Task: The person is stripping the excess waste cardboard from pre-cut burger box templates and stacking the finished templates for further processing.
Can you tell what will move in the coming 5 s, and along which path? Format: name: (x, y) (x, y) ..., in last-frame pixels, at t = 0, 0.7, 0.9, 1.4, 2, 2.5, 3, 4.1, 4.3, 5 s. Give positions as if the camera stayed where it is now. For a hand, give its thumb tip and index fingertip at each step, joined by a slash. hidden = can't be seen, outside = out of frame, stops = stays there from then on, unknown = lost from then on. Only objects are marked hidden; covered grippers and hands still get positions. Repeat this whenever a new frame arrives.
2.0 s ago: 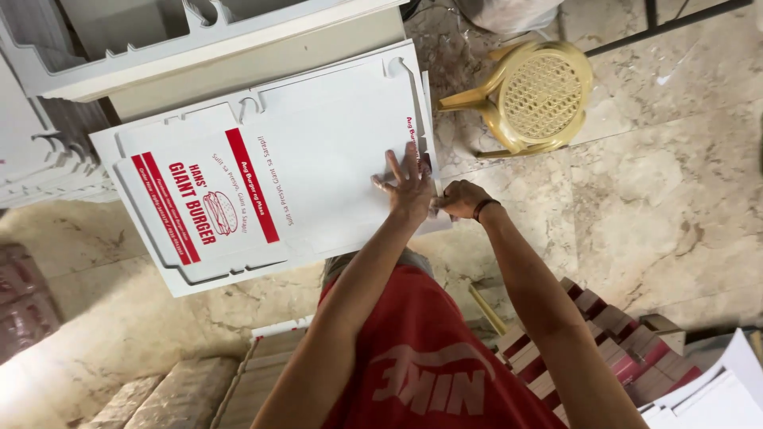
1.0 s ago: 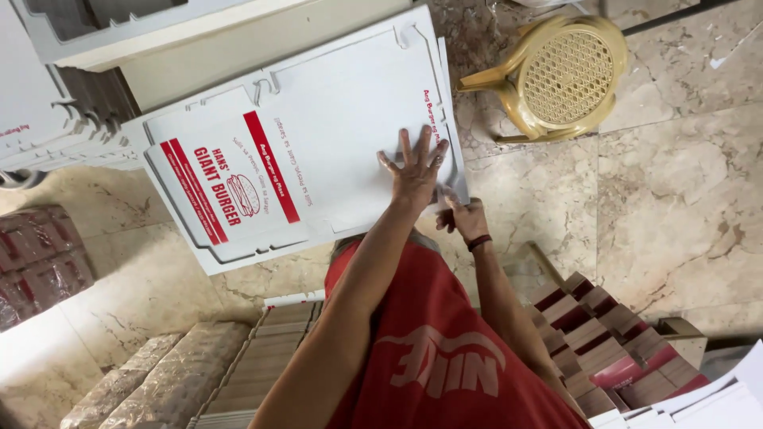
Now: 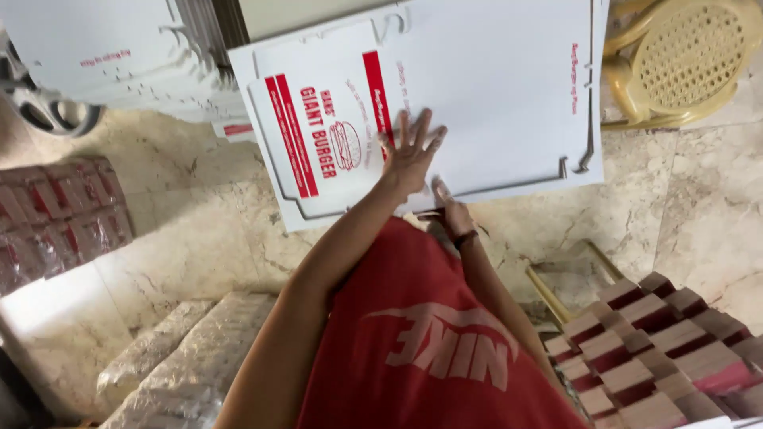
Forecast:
bunch of white cardboard waste frames: (423, 101) (416, 112) (423, 105) (417, 110) (404, 105) (409, 115) (419, 112) (408, 115) (409, 100) outside
left hand: (416, 184)/(444, 134) (406, 166)/(443, 128) (421, 155)/(440, 126) (280, 133)/(246, 119) (279, 164)/(266, 165) (272, 174)/(263, 173) (224, 161)/(229, 174) (235, 178)/(221, 172) (199, 181)/(189, 175) outside
right hand: (430, 182)/(435, 183) (414, 191)/(420, 192) (425, 197)/(427, 198) (522, 212)/(516, 224) (581, 122)/(589, 115) (584, 99)/(592, 98) (621, 77)/(632, 99) (617, 92)/(628, 90) (658, 77)/(662, 78) outside

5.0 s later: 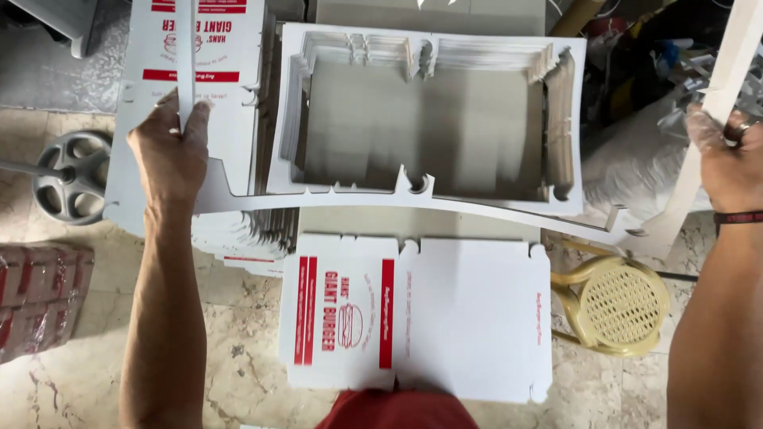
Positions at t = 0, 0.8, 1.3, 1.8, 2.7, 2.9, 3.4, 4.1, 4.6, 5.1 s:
bunch of white cardboard waste frames: (459, 101) (421, 121) (428, 129) (428, 129) (428, 129) (428, 129) (428, 129) (428, 129) (428, 129) hidden
thin white cardboard waste frame: hidden hidden (456, 156) (456, 156) (480, 158) (477, 160) (481, 167) (485, 154) (461, 103) (443, 136)
left hand: (202, 105)/(200, 101) (304, 213)/(312, 170) (299, 216)/(284, 179) (340, 250)/(325, 238) (390, 242)/(395, 239) (391, 247)/(387, 228) (381, 236)/(379, 216) (322, 195)/(328, 186) (246, 163)/(235, 131) (278, 157)/(266, 134)
right hand: (690, 114)/(692, 119) (530, 227)/(536, 187) (615, 293)/(610, 272) (602, 264)/(603, 259) (579, 168)/(580, 155) (577, 157)/(592, 124) (623, 126)/(613, 134) (653, 78)/(639, 82) (695, 40)/(682, 43) (595, 120)/(608, 101)

